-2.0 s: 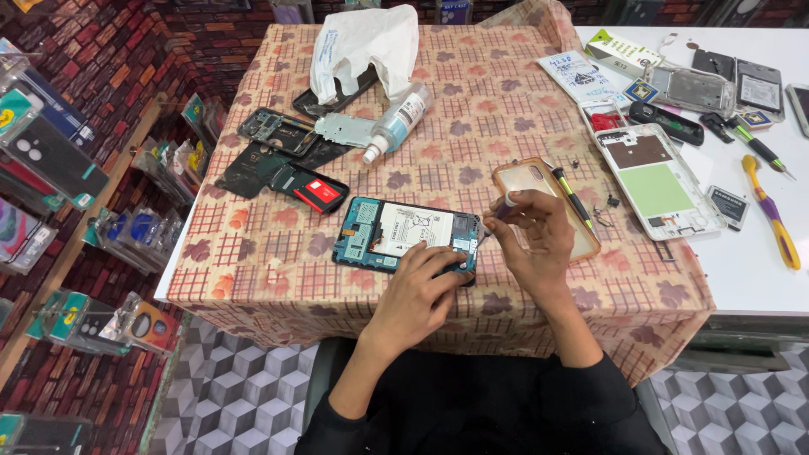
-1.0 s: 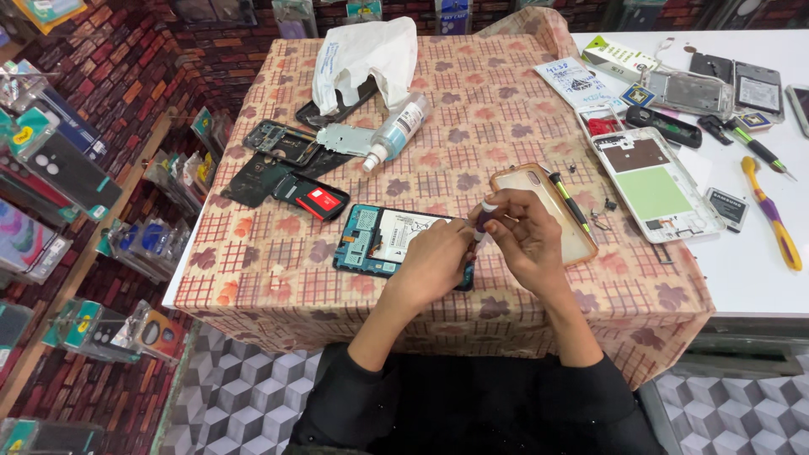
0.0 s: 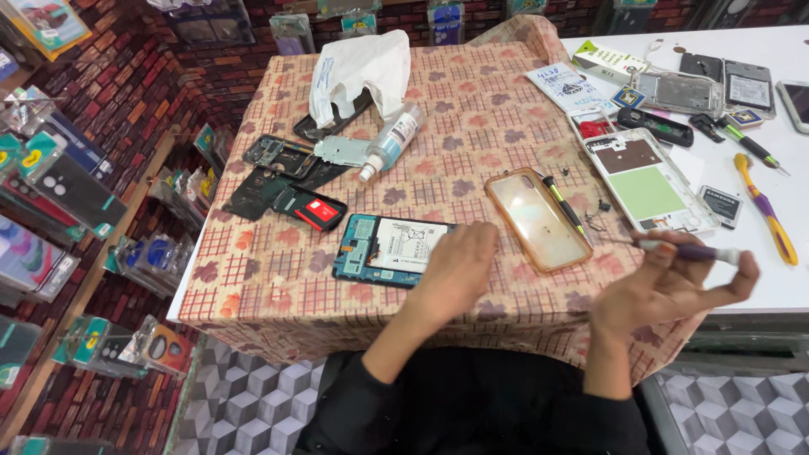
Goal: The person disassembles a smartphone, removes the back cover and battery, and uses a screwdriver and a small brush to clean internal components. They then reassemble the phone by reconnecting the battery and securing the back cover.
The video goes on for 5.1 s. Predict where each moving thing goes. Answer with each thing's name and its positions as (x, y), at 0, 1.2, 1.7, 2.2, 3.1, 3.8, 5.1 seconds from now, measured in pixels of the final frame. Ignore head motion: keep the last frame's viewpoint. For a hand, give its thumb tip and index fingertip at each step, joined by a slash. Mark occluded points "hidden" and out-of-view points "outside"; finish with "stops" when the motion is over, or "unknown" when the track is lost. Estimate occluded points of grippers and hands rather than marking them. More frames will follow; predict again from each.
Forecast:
purple and silver screwdriver: (676, 250) (657, 266) (634, 221) (624, 222) hidden (601, 237) (601, 237)
blue circuit board: (389, 276) (389, 276) (389, 276) (389, 276) (389, 276) (369, 282) (357, 283)
left hand: (478, 259)/(484, 246) (552, 218)/(555, 208) (545, 216)/(544, 212) (548, 202)/(543, 199) (386, 273)/(371, 242) (345, 273)/(344, 236) (446, 274)/(440, 273)
right hand: (660, 242)/(733, 259) (672, 252)/(685, 247) (626, 226)/(624, 213) (622, 229)/(613, 210) (606, 231)/(596, 207) (445, 302)/(446, 241) (448, 300)/(450, 218)

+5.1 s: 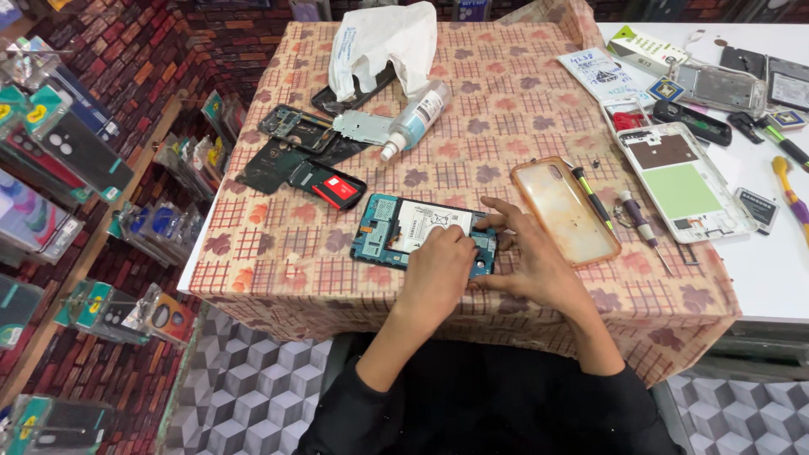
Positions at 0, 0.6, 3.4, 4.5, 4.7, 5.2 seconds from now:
yellow and purple toothbrush: (798, 209) (798, 209) hidden (371, 243) stops
blue circuit board: (397, 259) (430, 264) (380, 199) stops
opened smartphone with white battery: (423, 236) (430, 238) (401, 243) stops
left hand: (473, 256)/(467, 255) (411, 241)/(411, 229) (316, 226)/(330, 205) (315, 219)/(331, 203) stops

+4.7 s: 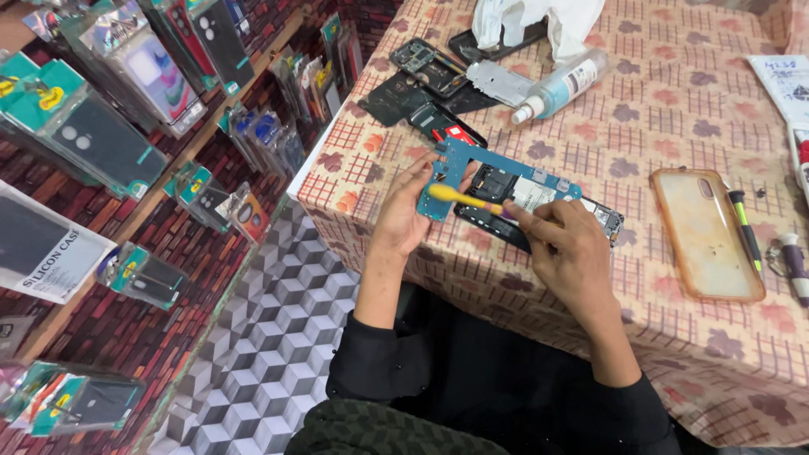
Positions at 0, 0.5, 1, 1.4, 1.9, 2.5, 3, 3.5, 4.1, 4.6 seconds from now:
yellow and purple toothbrush: (508, 214) (507, 213) (510, 216) (538, 194) (619, 175) (573, 180) (616, 183) (588, 205) (608, 203) (544, 243)
blue circuit board: (503, 164) (507, 164) (508, 164) (517, 170) (518, 169) (524, 169) (525, 185) (516, 217) (515, 207) (520, 225)
left hand: (428, 166)/(448, 156) (431, 167)/(451, 153) (432, 168)/(450, 153) (436, 170)/(456, 155) (435, 168)/(453, 153) (437, 167)/(455, 150) (441, 169)/(455, 158) (430, 180)/(459, 135) (446, 170)/(452, 133) (460, 174)/(475, 151)
right hand: (530, 231)/(508, 206) (533, 229)/(512, 212) (534, 232)/(516, 217) (549, 218)/(533, 197) (629, 198)/(622, 171) (602, 213)/(594, 200) (613, 221)/(613, 200) (605, 250)/(583, 231) (612, 220)/(622, 192) (569, 254)/(552, 236)

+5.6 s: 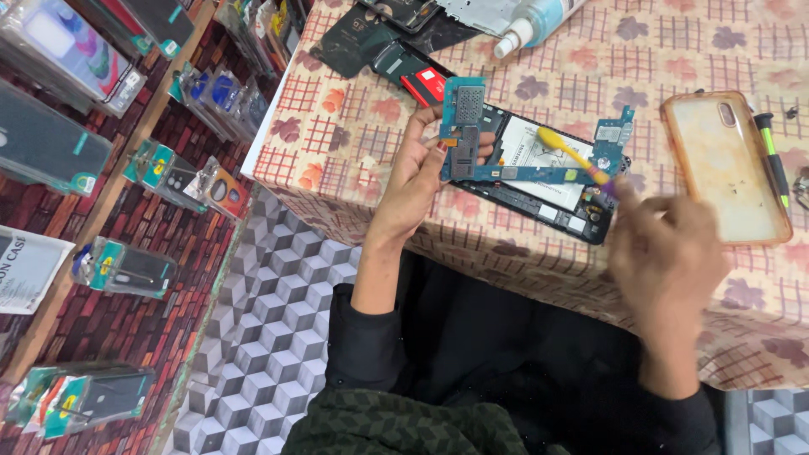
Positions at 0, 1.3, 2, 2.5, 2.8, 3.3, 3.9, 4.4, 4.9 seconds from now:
yellow and purple toothbrush: (608, 185) (527, 245) (544, 249) (576, 174) (550, 131) (533, 143) (575, 104) (587, 88) (540, 131)
blue circuit board: (525, 173) (541, 173) (533, 190) (509, 195) (478, 195) (490, 186) stops
left hand: (445, 140)/(452, 110) (443, 135)/(449, 107) (451, 138)/(459, 106) (445, 135)/(455, 98) (447, 139)/(430, 87) (461, 144)/(442, 90) (457, 140)/(440, 92) stops
right hand: (619, 207)/(612, 196) (547, 284)/(537, 250) (553, 293)/(545, 257) (615, 209)/(597, 179) (592, 147)/(567, 123) (574, 164)/(549, 133) (605, 126)/(591, 102) (608, 130)/(591, 103) (587, 147)/(569, 127)

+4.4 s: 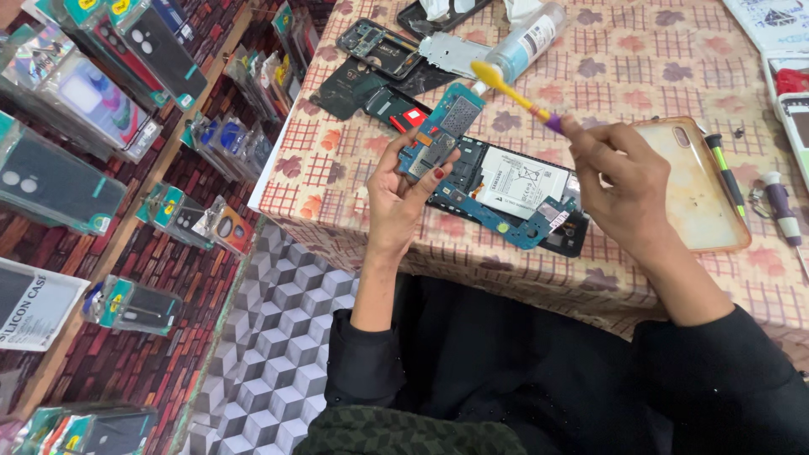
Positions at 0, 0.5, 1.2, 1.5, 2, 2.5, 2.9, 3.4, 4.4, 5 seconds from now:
yellow and purple toothbrush: (552, 121) (515, 159) (508, 171) (527, 146) (493, 188) (492, 187) (505, 171) (502, 176) (504, 197) (521, 179)
left hand: (443, 169)/(427, 129) (442, 167)/(425, 128) (446, 168)/(428, 128) (444, 169)/(428, 129) (448, 178)/(428, 130) (453, 179)/(433, 131) (405, 152)/(421, 127) (389, 149)/(416, 123) (394, 152)/(413, 119) (391, 152)/(410, 118)
right hand: (575, 156)/(557, 133) (558, 172)/(539, 154) (551, 185)/(528, 161) (557, 172)/(535, 145) (544, 198)/(507, 182) (548, 193)/(507, 176) (550, 201)/(515, 176) (552, 196)/(515, 172) (541, 210)/(516, 192) (549, 196)/(528, 179)

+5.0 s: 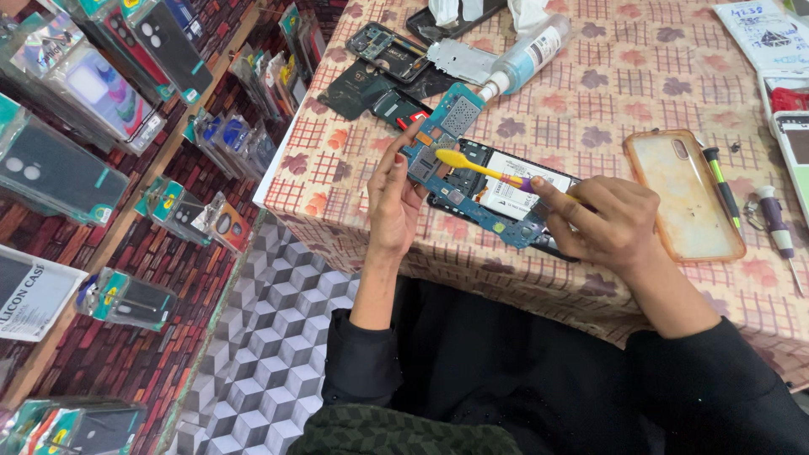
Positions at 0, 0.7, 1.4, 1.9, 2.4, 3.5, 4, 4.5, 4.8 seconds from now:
yellow and purple toothbrush: (526, 185) (526, 183) (508, 200) (513, 196) (513, 194) (522, 202) (539, 193) (503, 155) (527, 178)
left hand: (399, 154)/(418, 121) (402, 154)/(418, 121) (402, 156)/(420, 125) (401, 153)/(420, 126) (407, 154)/(424, 128) (379, 150)/(399, 122) (381, 150)/(401, 122) (397, 150)/(416, 125) (398, 151)/(421, 128)
right hand: (553, 202)/(533, 185) (554, 203)/(534, 182) (541, 217)/(517, 196) (547, 213)/(523, 195) (545, 211)/(522, 191) (555, 216)/(531, 198) (592, 190)/(547, 181) (552, 156)/(518, 149) (556, 166)/(529, 165)

